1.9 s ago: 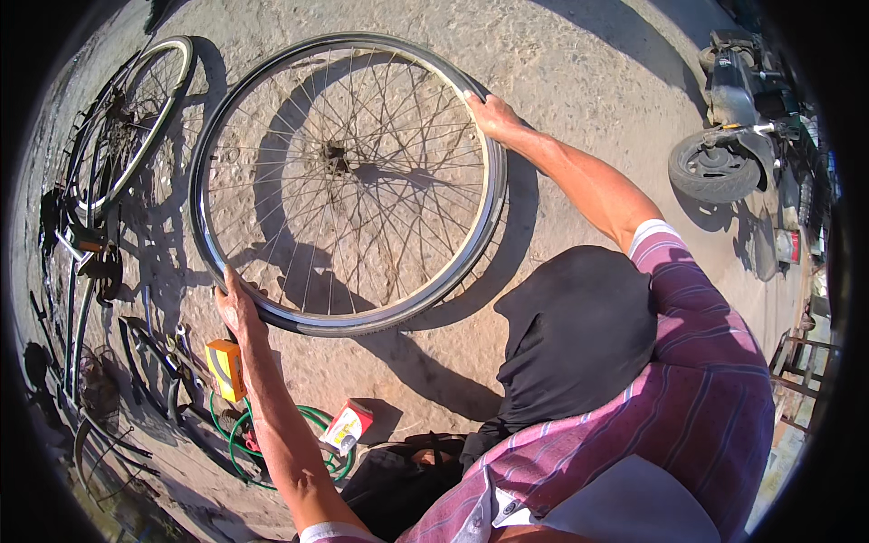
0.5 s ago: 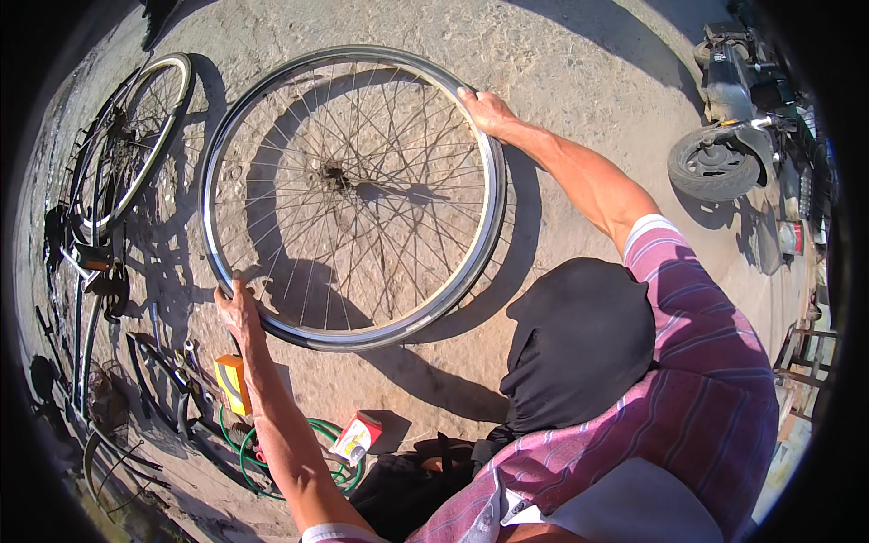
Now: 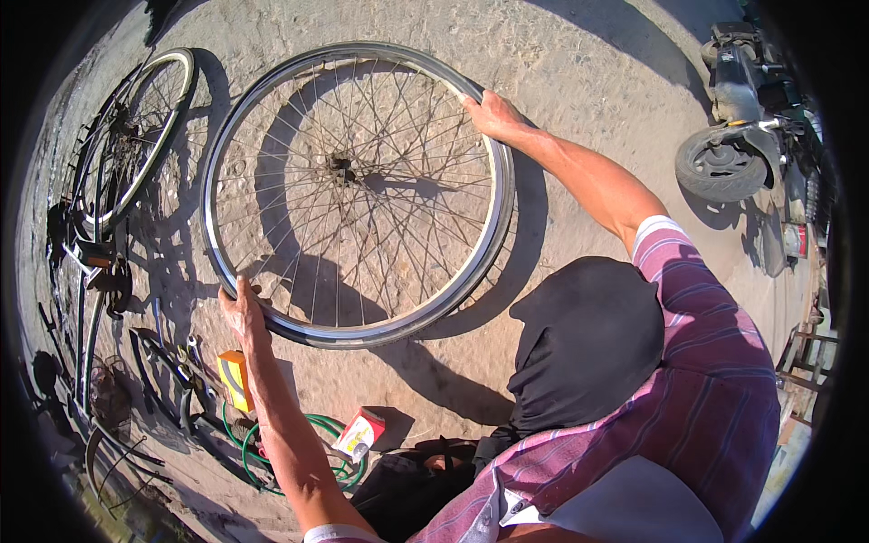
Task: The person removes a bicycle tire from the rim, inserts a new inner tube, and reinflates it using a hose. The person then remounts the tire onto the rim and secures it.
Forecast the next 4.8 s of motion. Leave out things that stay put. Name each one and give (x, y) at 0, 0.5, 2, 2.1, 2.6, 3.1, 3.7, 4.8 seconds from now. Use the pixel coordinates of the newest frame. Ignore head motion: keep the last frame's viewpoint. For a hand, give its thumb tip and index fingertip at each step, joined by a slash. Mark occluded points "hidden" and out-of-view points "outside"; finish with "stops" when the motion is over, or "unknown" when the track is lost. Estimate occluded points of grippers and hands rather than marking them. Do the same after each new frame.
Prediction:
bicycle wheel with silver rim and black tire: (357, 193) (354, 194) (355, 195) (355, 195) (353, 191) (355, 191) (354, 187) (169, 113)
left hand: (240, 276)/(236, 280) (251, 283)/(239, 291) (233, 275)/(235, 285) (233, 272)/(236, 283) (231, 271)/(233, 280) (234, 264)/(237, 275) (238, 276)/(231, 281) (101, 262)/(100, 244)
right hand: (462, 102)/(484, 108) (475, 107)/(490, 122) (450, 87)/(472, 99) (451, 83)/(468, 97) (446, 77)/(463, 97) (444, 67)/(454, 95) (415, 48)/(422, 75) unknown

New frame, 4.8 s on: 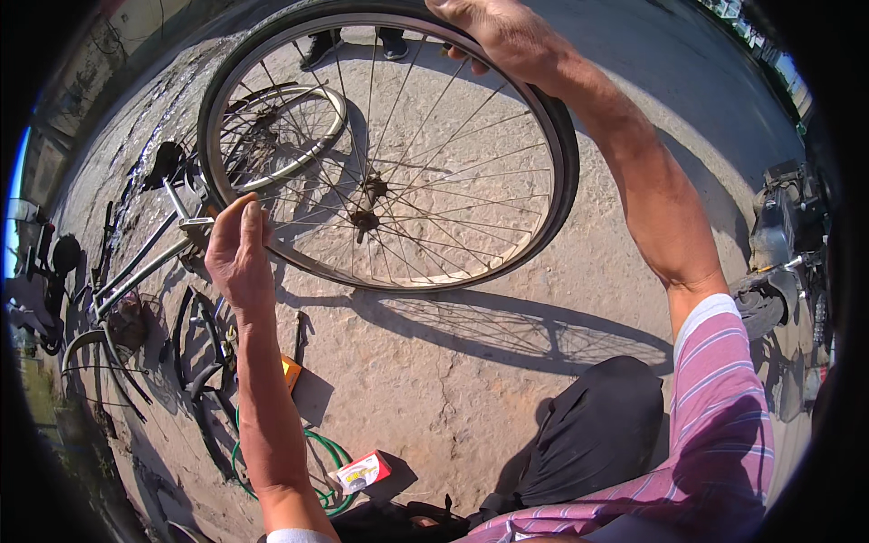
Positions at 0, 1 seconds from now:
bicycle wheel with silver rim and black tire: (384, 156) (304, 183)
left hand: (255, 213)/(257, 201) (316, 79)/(310, 77)
right hand: (423, 1)/(432, 47) (277, 26)/(290, 63)

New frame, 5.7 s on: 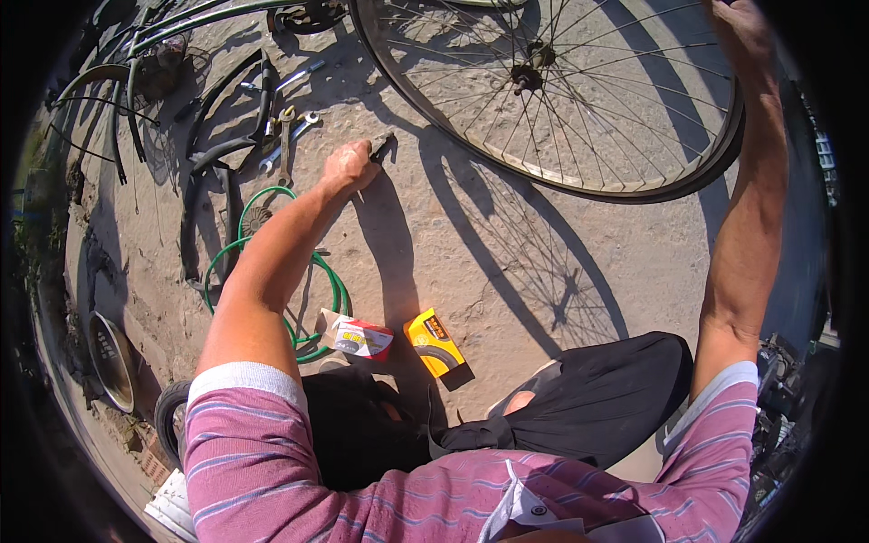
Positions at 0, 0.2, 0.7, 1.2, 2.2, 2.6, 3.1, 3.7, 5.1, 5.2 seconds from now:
bicycle wheel with silver rim and black tire: hidden (550, 73) outside outside (451, 41) (421, 81) (283, 120) (244, 101) (246, 147) (245, 171)
red tire inflator gun with gauge and air hose: hidden hidden (289, 281) (376, 242) (419, 266) (419, 266) (403, 262) (425, 265) (650, 195) (647, 187)
left hand: (367, 168)/(357, 160) (361, 171)/(357, 162) (398, 147)/(407, 130) (477, 61)/(492, 42) (524, 168)/(526, 124) unknown

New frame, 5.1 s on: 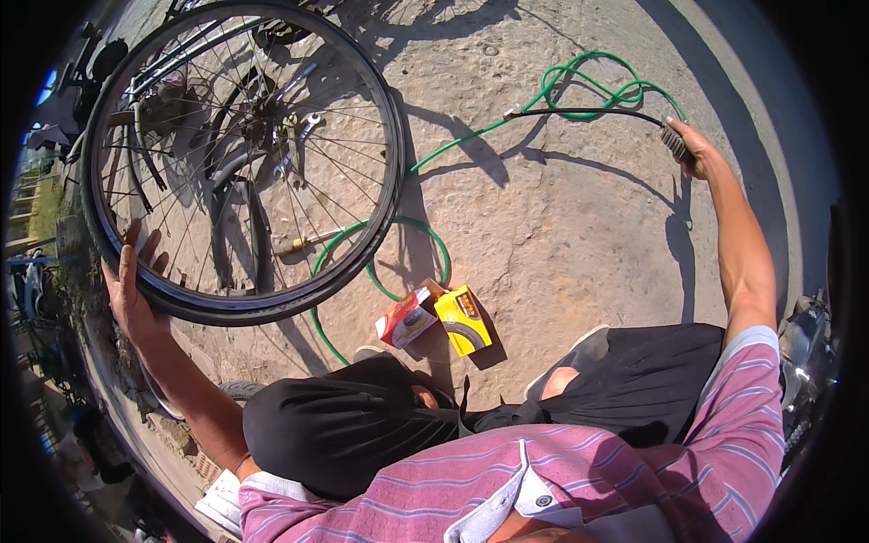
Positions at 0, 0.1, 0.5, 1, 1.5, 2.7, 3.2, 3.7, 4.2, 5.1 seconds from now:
bicycle wheel with silver rim and black tire: (247, 156) (256, 177) (314, 192) (324, 171) (309, 178) (315, 179) (318, 182) (318, 186) stops
red tire inflator gun with gauge and air hose: (679, 141) (674, 133) (599, 74) (484, 80) (449, 107) (430, 134) (424, 126) (411, 129) stops
left hand: (124, 252)/(118, 233) (150, 269)/(145, 261) (252, 293)/(257, 289) (259, 289)/(267, 290) (289, 259)/(304, 243) (308, 297)/(318, 305) (344, 290)/(351, 286) (342, 292)/(350, 287) (340, 292)/(347, 288) (334, 292)/(340, 287)
right hand: (665, 115)/(670, 138) (661, 106)/(667, 130) (588, 60)/(597, 86) (475, 76)/(488, 97) (445, 114)/(456, 130) (317, 259)/(323, 249) (343, 249)/(340, 248) (339, 255)/(337, 255) (341, 258)/(340, 257) (335, 263)/(341, 260)

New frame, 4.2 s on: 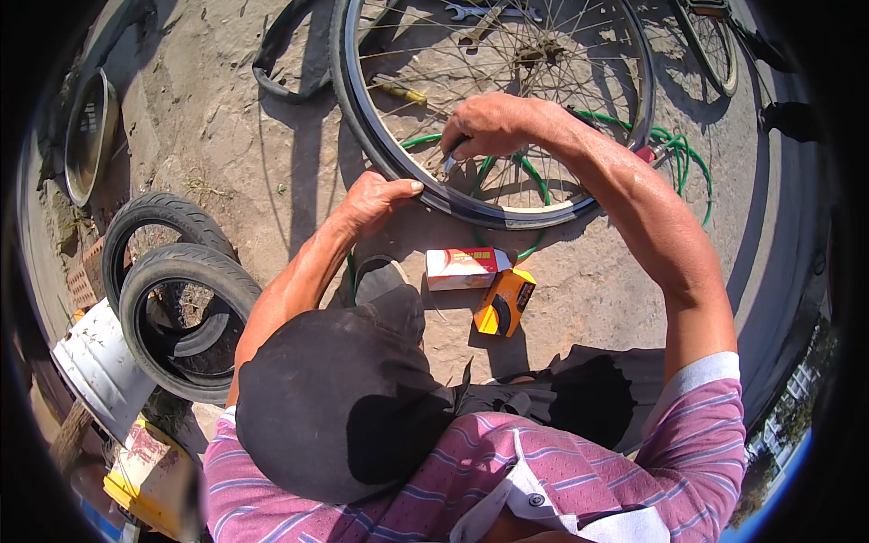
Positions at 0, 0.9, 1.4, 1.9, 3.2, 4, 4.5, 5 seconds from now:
bicycle wheel with silver rim and black tire: (497, 75) (500, 74) (501, 74) (504, 72) (512, 72) (505, 83) (514, 75) (519, 76)
red tire inflator gun with gauge and air hose: (646, 153) (651, 155) (647, 160) (639, 163) (638, 169) (634, 169) (623, 162) (627, 171)
left hand: (418, 184)/(425, 184) (417, 181)/(422, 179) (416, 182)/(424, 168) (418, 168)/(417, 158) (431, 175)/(422, 164) (428, 170)/(414, 161) stops
right hand: (460, 158)/(450, 152) (456, 159)/(454, 158) (453, 167)/(452, 163) (452, 169)/(446, 163) (463, 155)/(465, 150) (642, 152)/(653, 174) (619, 137)/(652, 153) (624, 147)/(656, 156)

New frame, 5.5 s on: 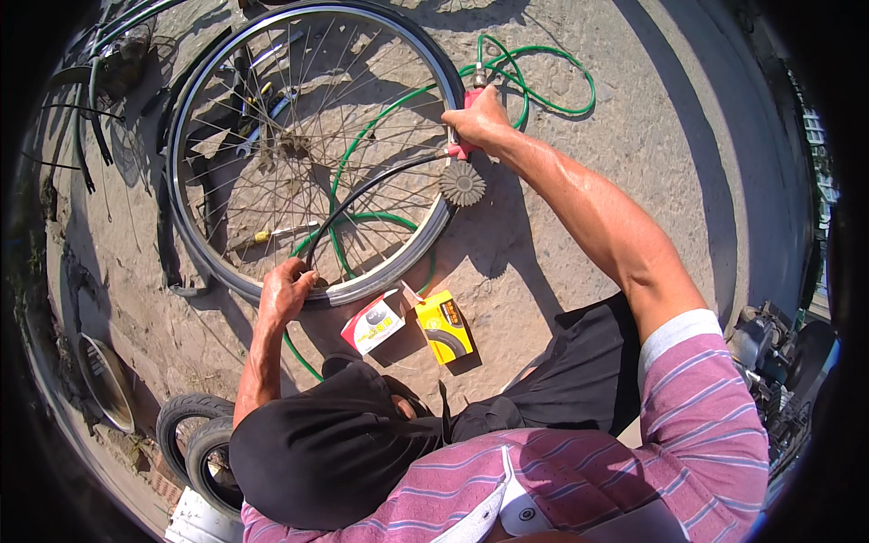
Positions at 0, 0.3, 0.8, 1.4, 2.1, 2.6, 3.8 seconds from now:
red tire inflator gun with gauge and air hose: (463, 136) (467, 136) (467, 135) (467, 133) (470, 133) (472, 125) (621, 173)
left hand: (313, 275)/(305, 277) (313, 273)/(305, 274) (313, 272)/(306, 275) (313, 271)/(304, 276) (311, 272)/(306, 280) (305, 275)/(303, 268) (272, 286)/(273, 282)
right hand: (443, 118)/(482, 99) (446, 118)/(485, 99) (447, 119)/(487, 96) (446, 118)/(488, 98) (446, 118)/(484, 100) (445, 109)/(484, 92) (609, 163)/(620, 151)

